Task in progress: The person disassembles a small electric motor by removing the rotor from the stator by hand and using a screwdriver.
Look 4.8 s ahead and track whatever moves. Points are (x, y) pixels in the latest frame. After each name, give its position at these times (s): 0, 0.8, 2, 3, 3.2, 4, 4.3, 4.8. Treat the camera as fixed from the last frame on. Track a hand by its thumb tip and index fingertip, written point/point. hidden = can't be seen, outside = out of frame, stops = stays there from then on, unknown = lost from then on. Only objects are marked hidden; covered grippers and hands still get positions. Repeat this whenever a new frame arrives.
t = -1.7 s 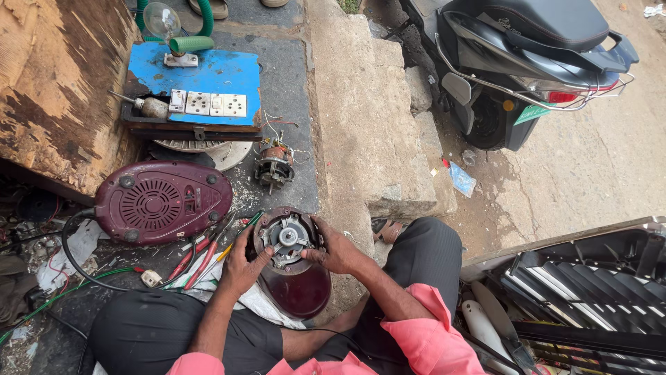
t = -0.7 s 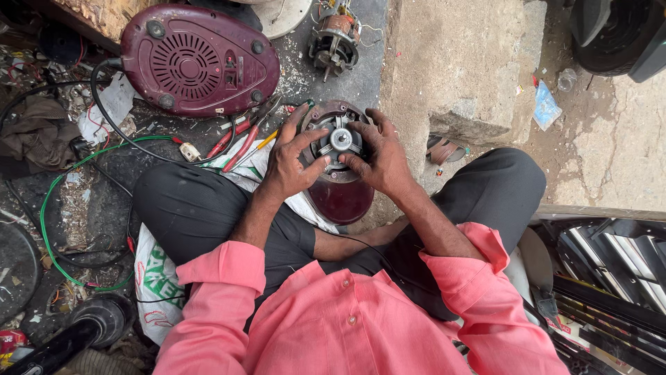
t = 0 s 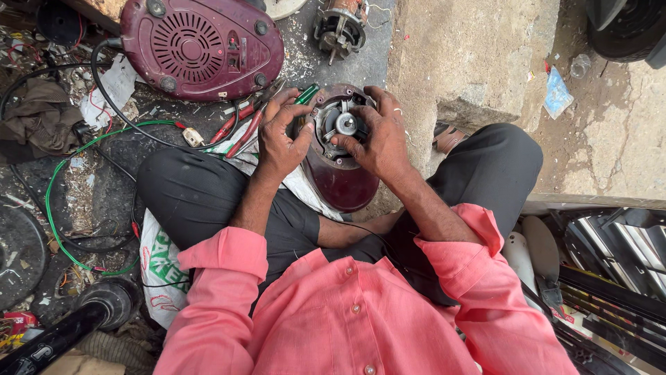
green and yellow screwdriver: (299, 102) (299, 102) (299, 102) (247, 91) (278, 114) (413, 145) (410, 145) (410, 139)
left hand: (309, 127)/(308, 110) (318, 132)/(306, 97) (315, 135)/(308, 100) (249, 122)/(241, 115) (264, 143)/(262, 134) (327, 165)/(326, 159) (328, 169)/(326, 162) (339, 167)/(324, 160)
right hand: (332, 143)/(353, 111) (339, 139)/(356, 109) (348, 145)/(333, 122) (365, 148)/(372, 118) (362, 149)/(367, 119) (366, 150)/(371, 124) (365, 150)/(371, 123) (361, 161)/(367, 105)

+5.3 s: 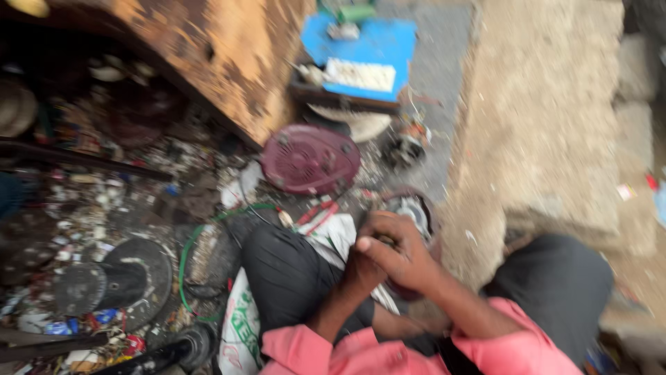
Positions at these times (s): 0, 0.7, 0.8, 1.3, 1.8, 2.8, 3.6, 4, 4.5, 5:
electric motor with grey metal bracket: (411, 216) (411, 216) (411, 216) (411, 216) (411, 216) (411, 216) (401, 213) stops
maroon mixer housing: (418, 240) (418, 240) (418, 240) (418, 240) (418, 240) (418, 240) (396, 256) stops
green and yellow screwdriver: (385, 243) (390, 227) (397, 228) (397, 241) (398, 233) (396, 234) (389, 238) (377, 243) (371, 238) (364, 236)
left hand: (396, 248)/(390, 232) (393, 244)/(393, 232) (392, 242)/(391, 230) (392, 245)/(395, 236) (396, 243)/(390, 236) (396, 249)/(392, 238) (394, 244)/(387, 237) (390, 248)/(389, 236) (392, 243)/(385, 231) (383, 238)/(380, 231)
right hand: (355, 245)/(366, 247) (369, 227)/(369, 218) (374, 219)/(375, 209) (369, 237)/(368, 230) (377, 223)/(378, 218) (509, 199)/(550, 175) (391, 243)/(393, 225) (393, 242)/(387, 223) (394, 244)/(389, 222) (388, 241)/(393, 225)

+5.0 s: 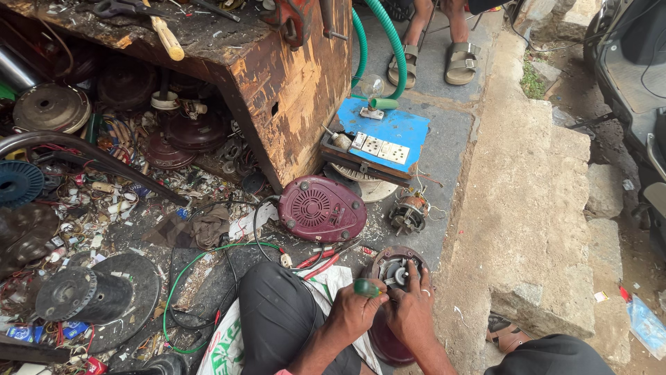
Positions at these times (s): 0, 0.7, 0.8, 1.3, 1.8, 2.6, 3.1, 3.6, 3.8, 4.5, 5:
electric motor with grey metal bracket: (398, 274) (398, 276) (397, 275) (399, 275) (399, 275) (402, 275) (407, 274) (417, 289) (423, 285) (432, 285) (424, 283)
maroon mixer housing: (387, 318) (387, 312) (386, 312) (388, 312) (387, 312) (394, 311) (401, 309) (418, 325) (423, 325) stops
green and yellow screwdriver: (368, 289) (345, 260) (342, 256) (341, 257) (342, 252) (348, 268) (359, 272) (375, 273) stops
left hand: (385, 294)/(382, 287) (345, 273)/(347, 268) (343, 272)/(345, 264) (342, 270)/(340, 269) (342, 264)/(344, 266) (347, 281)/(340, 274) (357, 280)/(352, 264) (421, 327)/(413, 259) (424, 324)/(414, 259) (435, 332)/(416, 257) (440, 323)/(412, 253)
right hand: (385, 302)/(391, 287) (388, 302)/(387, 290) (387, 303)/(385, 290) (387, 304)/(384, 292) (386, 304)/(387, 291) (393, 282)/(416, 267) (402, 279)/(421, 266) (418, 282)/(425, 277) (420, 283)/(427, 277) (441, 282)/(445, 278) (430, 285)/(437, 280)

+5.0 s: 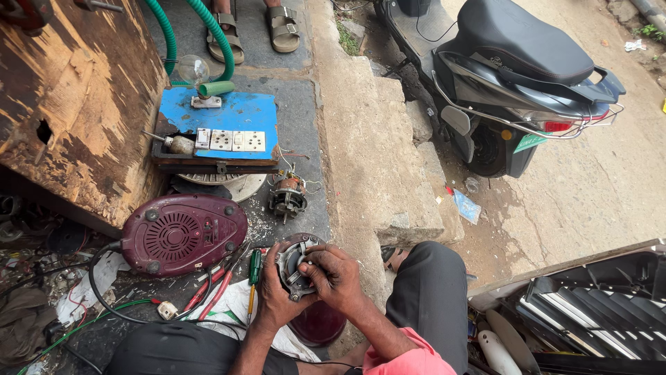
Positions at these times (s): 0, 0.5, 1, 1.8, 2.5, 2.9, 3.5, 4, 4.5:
electric motor with grey metal bracket: (297, 269) (298, 270) (310, 267) (321, 259) (320, 260) (314, 260) (329, 252) (319, 255) (313, 259)
maroon mixer housing: (314, 308) (314, 310) (316, 312) (315, 300) (298, 295) stops
left hand: (325, 295)/(276, 244) (326, 290)/(280, 247) (327, 291)/(289, 246) (310, 282)/(295, 247) (284, 273)/(283, 261) (285, 278)/(278, 259) (281, 274)/(274, 257) (295, 282)/(278, 251) (290, 280)/(282, 252)
right hand: (303, 267)/(307, 259) (302, 269)/(310, 255) (303, 264)/(317, 241) (331, 243)/(331, 235) (340, 242)/(327, 240) (346, 237)/(327, 235) (355, 226)/(329, 228) (350, 233)/(326, 234) (349, 239)/(325, 235)

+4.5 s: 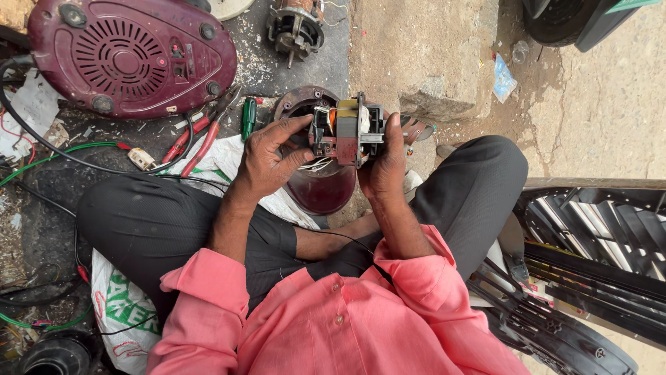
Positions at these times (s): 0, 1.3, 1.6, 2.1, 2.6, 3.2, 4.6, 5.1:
electric motor with grey metal bracket: (348, 132) (358, 133) (359, 131) (363, 133) (360, 133) (358, 136) (305, 141) (323, 159)
left hand: (314, 153)/(309, 115) (303, 145)/(298, 111) (292, 132)/(283, 104) (292, 131)/(285, 111) (306, 141)/(305, 127) (302, 167)/(285, 142) (298, 175)/(280, 108) (328, 202)/(303, 107)
right hand: (400, 117)/(367, 104) (397, 117)/(371, 109) (400, 116)/(371, 106) (402, 116)/(370, 106) (399, 115)/(366, 105) (398, 121)/(372, 109) (366, 163)/(370, 124) (356, 123)/(319, 125)

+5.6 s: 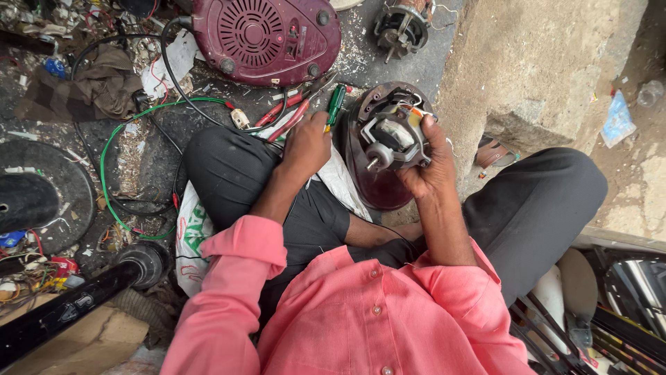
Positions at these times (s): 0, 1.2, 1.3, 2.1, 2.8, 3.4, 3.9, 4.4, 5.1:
electric motor with grey metal bracket: (393, 136) (384, 137) (382, 143) (380, 139) (390, 141) (392, 143) (377, 127) (382, 144) (380, 138)
green and yellow screwdriver: (330, 122) (347, 202) (352, 209) (304, 186) (304, 180) (298, 182) (261, 200) (266, 229) (329, 207)
left hand: (329, 135)/(324, 119) (332, 224)/(306, 219) (338, 224)/(316, 223) (327, 202)/(314, 163) (377, 172)/(385, 128) (382, 184)/(398, 137) (295, 208)/(261, 176) (268, 257)/(250, 243) (321, 235)/(293, 225)
right hand: (432, 116)/(407, 108) (417, 111)/(390, 114) (417, 112)/(390, 115) (410, 114)/(382, 112) (409, 113)/(384, 117) (410, 111)/(385, 113) (408, 103)/(379, 106) (418, 115)/(388, 111) (413, 114)/(388, 116)

